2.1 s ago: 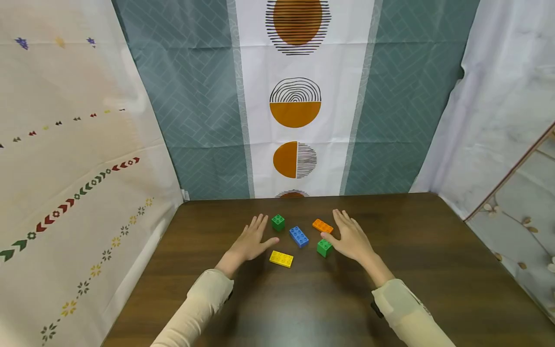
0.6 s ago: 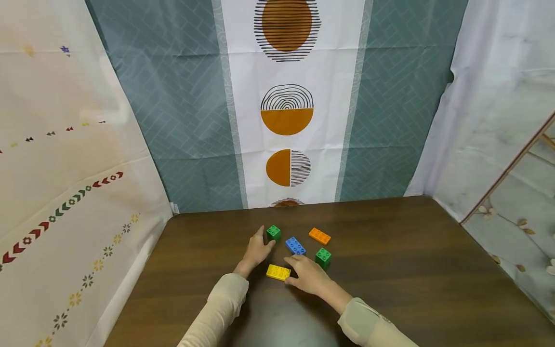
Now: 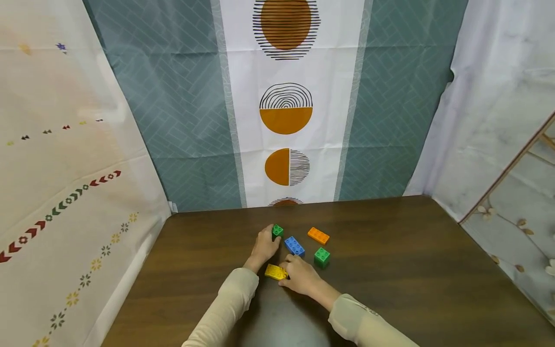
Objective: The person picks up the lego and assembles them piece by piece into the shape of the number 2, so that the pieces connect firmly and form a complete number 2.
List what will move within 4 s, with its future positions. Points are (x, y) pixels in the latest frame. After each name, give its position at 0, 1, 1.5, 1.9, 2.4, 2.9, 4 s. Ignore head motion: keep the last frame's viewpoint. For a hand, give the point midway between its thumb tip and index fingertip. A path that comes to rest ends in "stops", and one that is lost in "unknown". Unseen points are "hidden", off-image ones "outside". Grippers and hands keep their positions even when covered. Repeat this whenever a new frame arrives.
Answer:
yellow flat lego plate: (276, 273) (276, 270) (288, 276) (298, 279) (300, 291) (301, 295) (302, 296)
green square lego brick: (277, 231) (256, 231) (264, 247) (273, 266) (280, 280) (289, 287) (292, 289)
left hand: (274, 231) (254, 230) (262, 247) (270, 266) (279, 279) (287, 287) (292, 290)
right hand: (276, 278) (277, 273) (288, 278) (299, 282) (301, 293) (303, 297) (301, 298)

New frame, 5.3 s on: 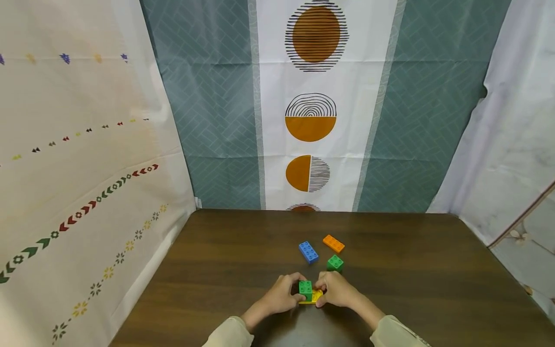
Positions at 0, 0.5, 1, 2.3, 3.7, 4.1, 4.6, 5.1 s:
left hand: (305, 293) (304, 294) (303, 294) (290, 257) (304, 251) (304, 252) (295, 253) (295, 255)

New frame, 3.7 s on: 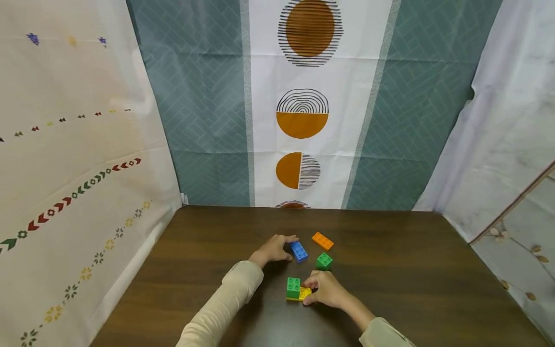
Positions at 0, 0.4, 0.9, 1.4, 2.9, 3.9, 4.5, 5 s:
blue rectangular lego brick: (298, 252) (297, 252) (291, 252) (291, 251) (303, 265) (300, 282) stops
left hand: (293, 249) (293, 250) (285, 252) (284, 253) (296, 266) (293, 283) stops

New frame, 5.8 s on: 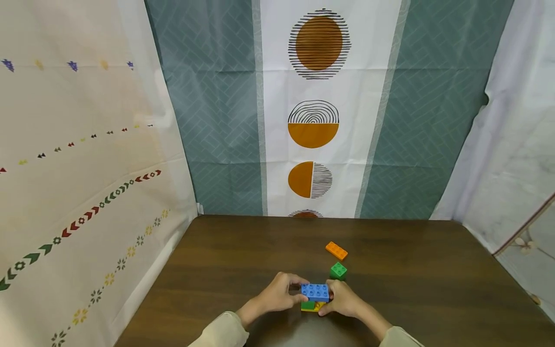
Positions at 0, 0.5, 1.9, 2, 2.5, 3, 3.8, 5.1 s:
right hand: (317, 308) (317, 308) (315, 307) (316, 306) (316, 307) (318, 305) (341, 258) (338, 274)

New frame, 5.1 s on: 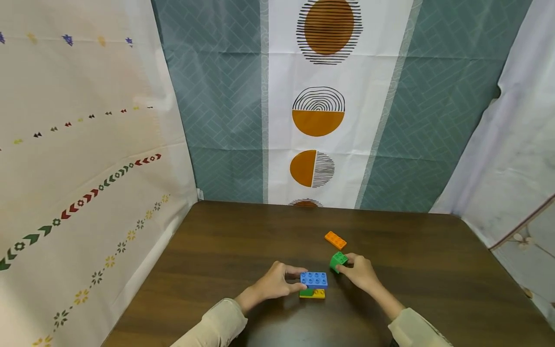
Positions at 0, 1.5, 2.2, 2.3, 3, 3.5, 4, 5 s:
green square lego brick: (338, 261) (325, 272) stops
right hand: (338, 265) (321, 274) (320, 274) (320, 274) (318, 276) stops

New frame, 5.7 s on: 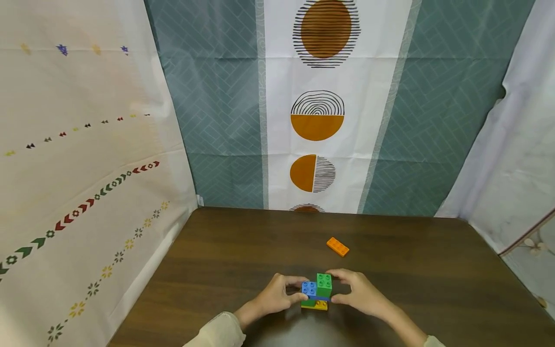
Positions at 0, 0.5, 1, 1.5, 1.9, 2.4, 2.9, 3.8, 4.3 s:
orange flat lego plate: (337, 247) (337, 247) (337, 247) (338, 246) (338, 247) (337, 248) (336, 246) (332, 243) (319, 244)
right hand: (325, 286) (347, 255) (344, 244) (342, 248) (341, 250) (341, 250) (335, 253) (334, 246) (322, 248)

